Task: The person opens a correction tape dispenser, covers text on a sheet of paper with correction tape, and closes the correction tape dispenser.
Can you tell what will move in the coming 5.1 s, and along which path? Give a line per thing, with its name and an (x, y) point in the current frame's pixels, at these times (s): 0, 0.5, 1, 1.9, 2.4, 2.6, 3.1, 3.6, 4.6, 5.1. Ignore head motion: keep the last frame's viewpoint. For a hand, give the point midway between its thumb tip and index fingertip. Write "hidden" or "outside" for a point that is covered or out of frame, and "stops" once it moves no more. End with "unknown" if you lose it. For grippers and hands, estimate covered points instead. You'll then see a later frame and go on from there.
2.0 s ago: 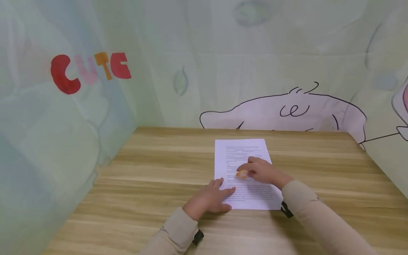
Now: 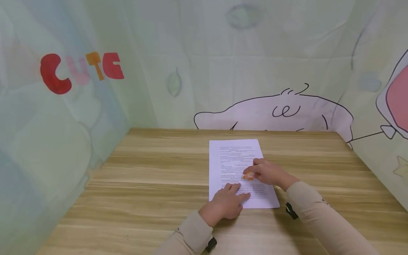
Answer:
orange correction tape dispenser: (249, 176) (248, 176) (248, 177) (255, 176) (261, 167) (264, 169) (265, 175) stops
left hand: (238, 199) (238, 199) (238, 199) (238, 199) (238, 199) (238, 199) (245, 202) (247, 199) stops
right hand: (240, 173) (241, 174) (239, 175) (245, 175) (253, 165) (256, 166) (257, 173) stops

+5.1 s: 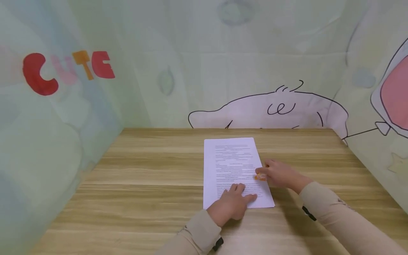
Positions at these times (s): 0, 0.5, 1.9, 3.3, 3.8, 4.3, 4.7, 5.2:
orange correction tape dispenser: (261, 177) (263, 177) (243, 177) (231, 180) (234, 180) (240, 179) (248, 172) (241, 178)
left hand: (244, 200) (244, 200) (231, 206) (231, 207) (231, 207) (231, 207) (230, 206) (230, 211)
right hand: (251, 175) (254, 175) (236, 175) (224, 177) (227, 177) (233, 174) (241, 170) (234, 175)

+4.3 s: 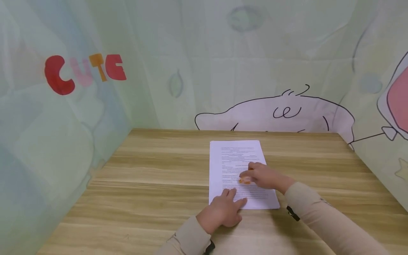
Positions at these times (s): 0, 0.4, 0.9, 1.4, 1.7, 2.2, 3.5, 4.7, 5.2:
orange correction tape dispenser: (245, 180) (254, 173) (247, 178) (235, 181) (229, 183) (226, 184) (242, 181) (259, 183) (253, 185)
left hand: (237, 207) (236, 206) (236, 210) (236, 215) (237, 216) (236, 216) (237, 216) (253, 214) (254, 216)
right hand: (239, 175) (247, 171) (240, 176) (228, 177) (223, 178) (219, 181) (235, 177) (252, 180) (247, 181)

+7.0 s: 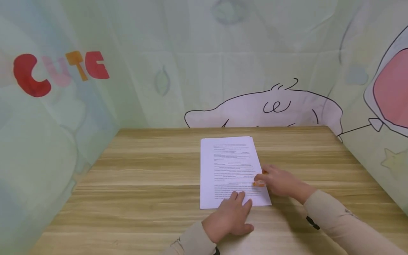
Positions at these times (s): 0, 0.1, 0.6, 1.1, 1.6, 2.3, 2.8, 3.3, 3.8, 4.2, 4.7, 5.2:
orange correction tape dispenser: (259, 183) (261, 183) (263, 176) (262, 178) (247, 182) (232, 186) (224, 187) (221, 187) (220, 187) (222, 187) (238, 187) (245, 181)
left hand: (244, 213) (244, 213) (243, 212) (235, 215) (232, 217) (232, 218) (232, 221) (232, 222) (232, 222) (231, 222) (232, 221) (232, 218)
right hand: (251, 181) (251, 182) (255, 175) (255, 176) (240, 179) (225, 182) (217, 183) (214, 184) (213, 185) (214, 185) (229, 184) (238, 177)

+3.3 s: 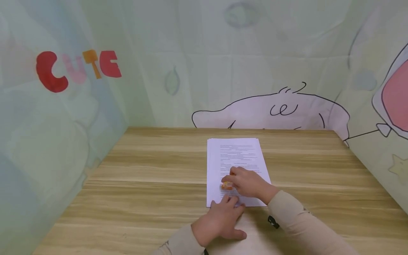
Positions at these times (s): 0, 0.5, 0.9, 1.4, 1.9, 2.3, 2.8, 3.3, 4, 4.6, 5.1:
orange correction tape dispenser: (227, 186) (226, 186) (228, 186) (244, 186) (251, 181) (253, 179) (249, 180) (250, 183) (249, 184) (250, 184) (261, 184)
right hand: (221, 182) (220, 183) (221, 184) (235, 183) (245, 177) (246, 176) (242, 178) (243, 179) (243, 181) (244, 182) (255, 182)

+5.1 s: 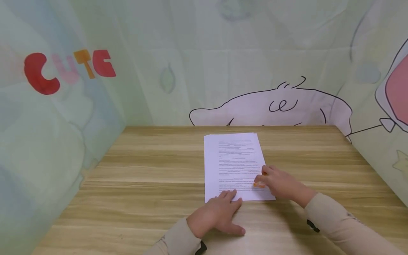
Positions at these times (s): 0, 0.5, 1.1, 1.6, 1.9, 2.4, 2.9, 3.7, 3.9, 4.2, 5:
orange correction tape dispenser: (259, 183) (265, 178) (260, 182) (254, 183) (248, 185) (233, 185) (224, 185) (224, 187) (225, 187) (228, 187) (244, 179)
right hand: (253, 182) (258, 176) (253, 179) (248, 179) (242, 181) (228, 181) (217, 183) (218, 187) (217, 187) (220, 187) (237, 177)

